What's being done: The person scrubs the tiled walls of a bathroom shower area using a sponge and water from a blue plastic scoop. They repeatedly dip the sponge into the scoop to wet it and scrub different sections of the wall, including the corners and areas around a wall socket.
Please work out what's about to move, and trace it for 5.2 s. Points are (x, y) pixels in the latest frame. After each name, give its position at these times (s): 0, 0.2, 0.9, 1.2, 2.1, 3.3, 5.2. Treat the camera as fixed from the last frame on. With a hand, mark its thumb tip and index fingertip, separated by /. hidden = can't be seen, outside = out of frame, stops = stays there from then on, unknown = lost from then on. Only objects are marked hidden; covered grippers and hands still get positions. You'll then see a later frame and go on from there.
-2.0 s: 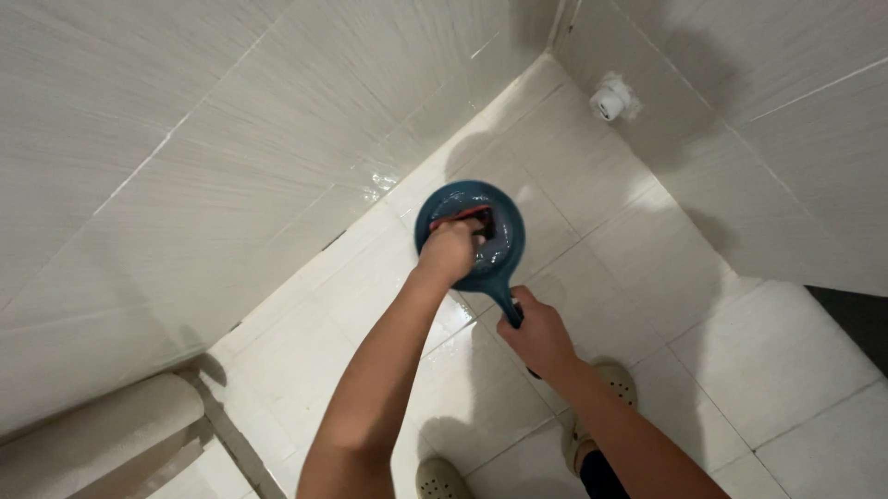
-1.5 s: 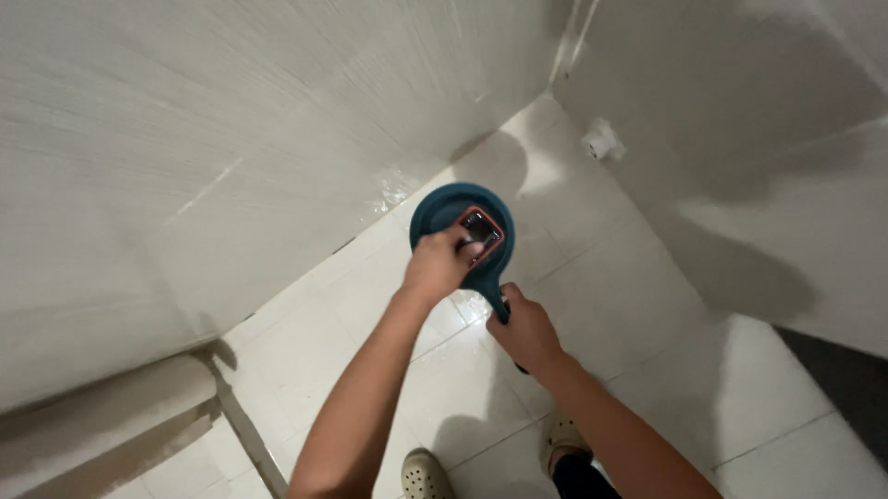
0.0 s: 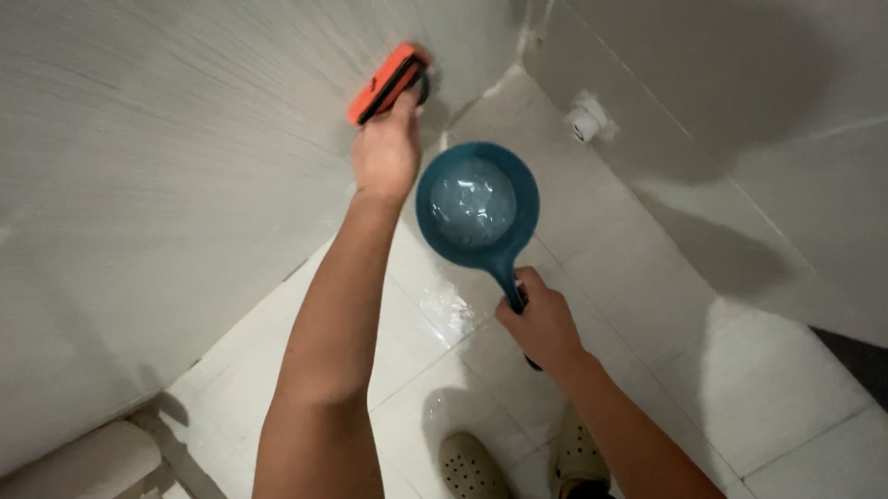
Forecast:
orange scrub sponge with black handle: (390, 85) (359, 113) outside outside hidden outside outside
blue plastic water scoop: (477, 209) (482, 204) (486, 186) (490, 183) (404, 319) hidden outside
left hand: (418, 117)/(416, 90) (383, 142)/(381, 133) (436, 32)/outside outside unknown
right hand: (500, 302)/(504, 288) (499, 299)/(507, 287) (501, 275)/(509, 265) (511, 281)/(519, 272) outside outside outside

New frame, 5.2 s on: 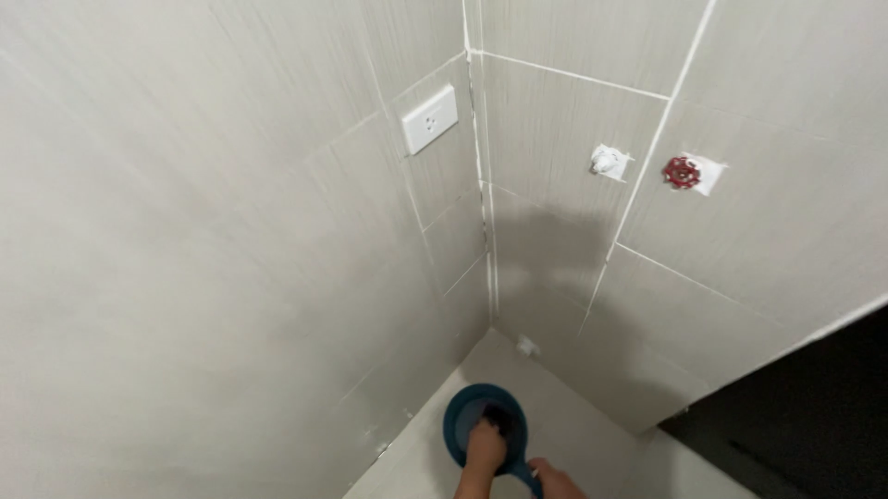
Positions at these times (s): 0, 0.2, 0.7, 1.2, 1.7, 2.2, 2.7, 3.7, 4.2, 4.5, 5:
orange scrub sponge with black handle: (495, 420) (485, 412) (496, 370) (523, 336) (552, 313) (552, 303) (530, 235) (532, 147) (513, 99) (511, 145) (481, 102)
blue plastic water scoop: (486, 430) (475, 427) (493, 386) (523, 345) (550, 319) (537, 308) (512, 240) (537, 219) (542, 223) (547, 224) (548, 240)
left hand: (498, 430)/(498, 422) (483, 421)/(484, 420) (497, 385)/(492, 373) (517, 347)/(508, 338) (541, 317)/(540, 322) (554, 318)/(547, 309) (525, 236)/(518, 230) (520, 154)/(518, 153) (491, 111)/(505, 116) (493, 148)/(507, 155) (462, 101)/(477, 112)
right hand: (508, 486)/(521, 470) (527, 496)/(507, 470) (548, 464)/(539, 425) (589, 414)/(576, 383) (614, 383)/(603, 352) (600, 368)/(592, 341) (561, 302)/(559, 277) (568, 276)/(570, 263) (573, 280)/(574, 264) (580, 278)/(581, 262) (588, 293)/(587, 277)

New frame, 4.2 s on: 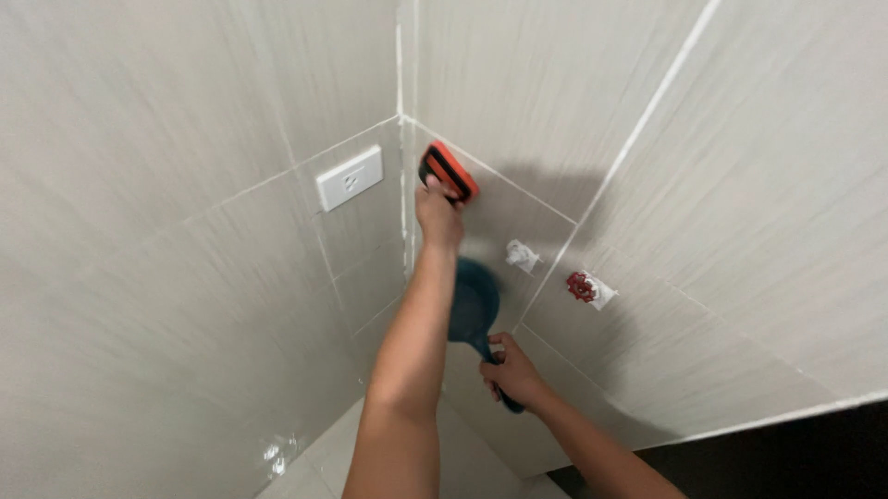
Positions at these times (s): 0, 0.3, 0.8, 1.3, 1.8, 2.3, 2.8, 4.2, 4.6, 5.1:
orange scrub sponge with black handle: (448, 172) (442, 210) (416, 166) (413, 164) (409, 229) (441, 205) (437, 256) (494, 350) (516, 310) (507, 215)
blue plastic water scoop: (459, 302) (464, 300) (463, 315) (467, 320) (467, 336) (473, 337) (481, 344) (497, 358) (508, 338) (498, 328)
left hand: (426, 179)/(438, 187) (424, 209)/(437, 220) (397, 162)/(411, 176) (394, 162)/(405, 177) (393, 231)/(404, 235) (419, 208)/(433, 220) (421, 255)/(432, 264) (490, 356)/(480, 352) (516, 304)/(504, 296) (499, 231)/(494, 220)
right hand: (479, 366)/(484, 346) (487, 361)/(491, 343) (493, 376)/(495, 358) (496, 382)/(496, 363) (487, 400)/(491, 382) (493, 402)/(496, 384) (499, 409)/(504, 389) (526, 432)/(529, 405) (540, 408)/(537, 377) (526, 398)/(529, 372)

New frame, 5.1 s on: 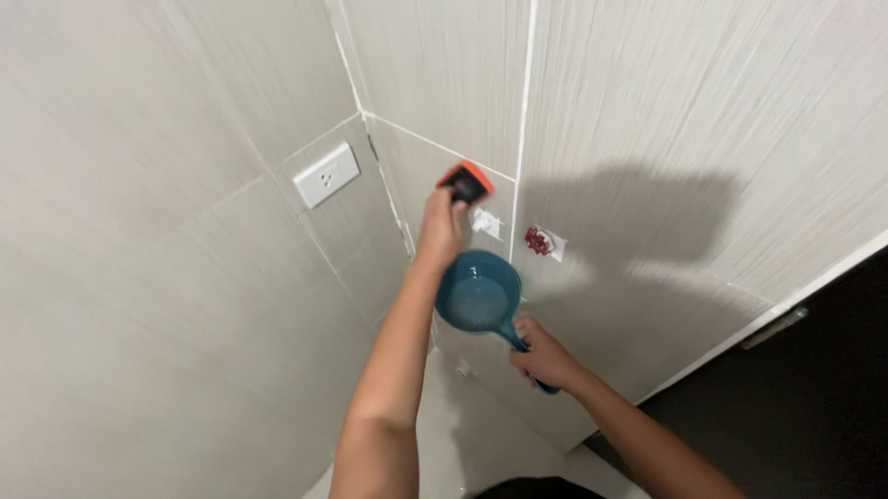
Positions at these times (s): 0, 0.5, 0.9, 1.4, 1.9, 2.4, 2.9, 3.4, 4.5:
orange scrub sponge with black handle: (465, 184) (491, 194) (480, 176) (455, 212) (510, 261) (454, 248) (507, 276) (519, 354) (481, 256)
blue plastic water scoop: (479, 294) (477, 290) (477, 293) (486, 306) (497, 327) (512, 336) (514, 346) (510, 357) (504, 330)
left hand: (459, 200)/(455, 191) (494, 218)/(493, 207) (482, 200)/(481, 184) (448, 223)/(441, 212) (507, 279)/(496, 267) (442, 249)/(440, 246) (503, 284)/(496, 277) (520, 361)/(510, 352) (473, 253)/(479, 264)
right hand: (509, 356)/(514, 332) (505, 351)/(510, 329) (507, 355)/(511, 332) (516, 368)/(522, 348) (525, 383)/(531, 366) (545, 396)/(549, 377) (553, 403)/(550, 380) (559, 421)/(549, 390) (530, 393)/(528, 364)

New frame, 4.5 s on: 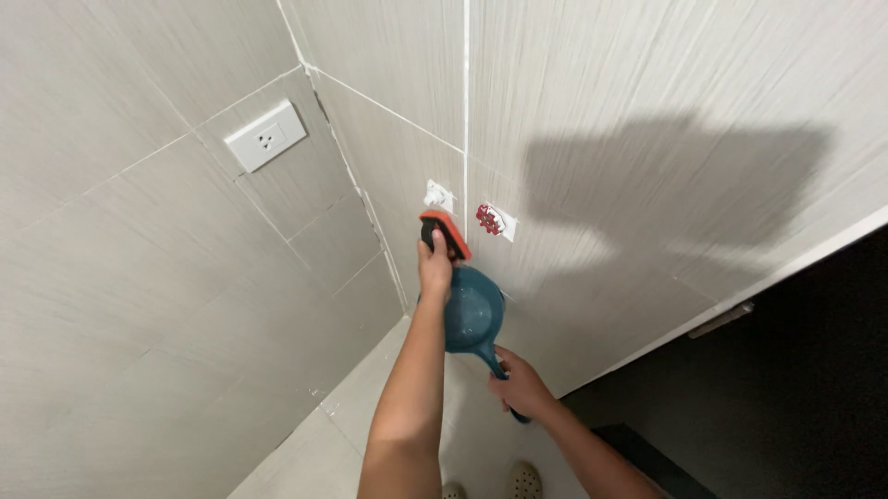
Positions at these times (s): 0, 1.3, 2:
orange scrub sponge with black handle: (444, 234) (473, 245) (498, 264)
blue plastic water scoop: (463, 312) (484, 333) (498, 337)
left hand: (435, 231)/(442, 242) (466, 244)/(470, 251) (498, 275)/(492, 257)
right hand: (486, 377)/(487, 346) (507, 399)/(512, 365) (515, 405)/(521, 374)

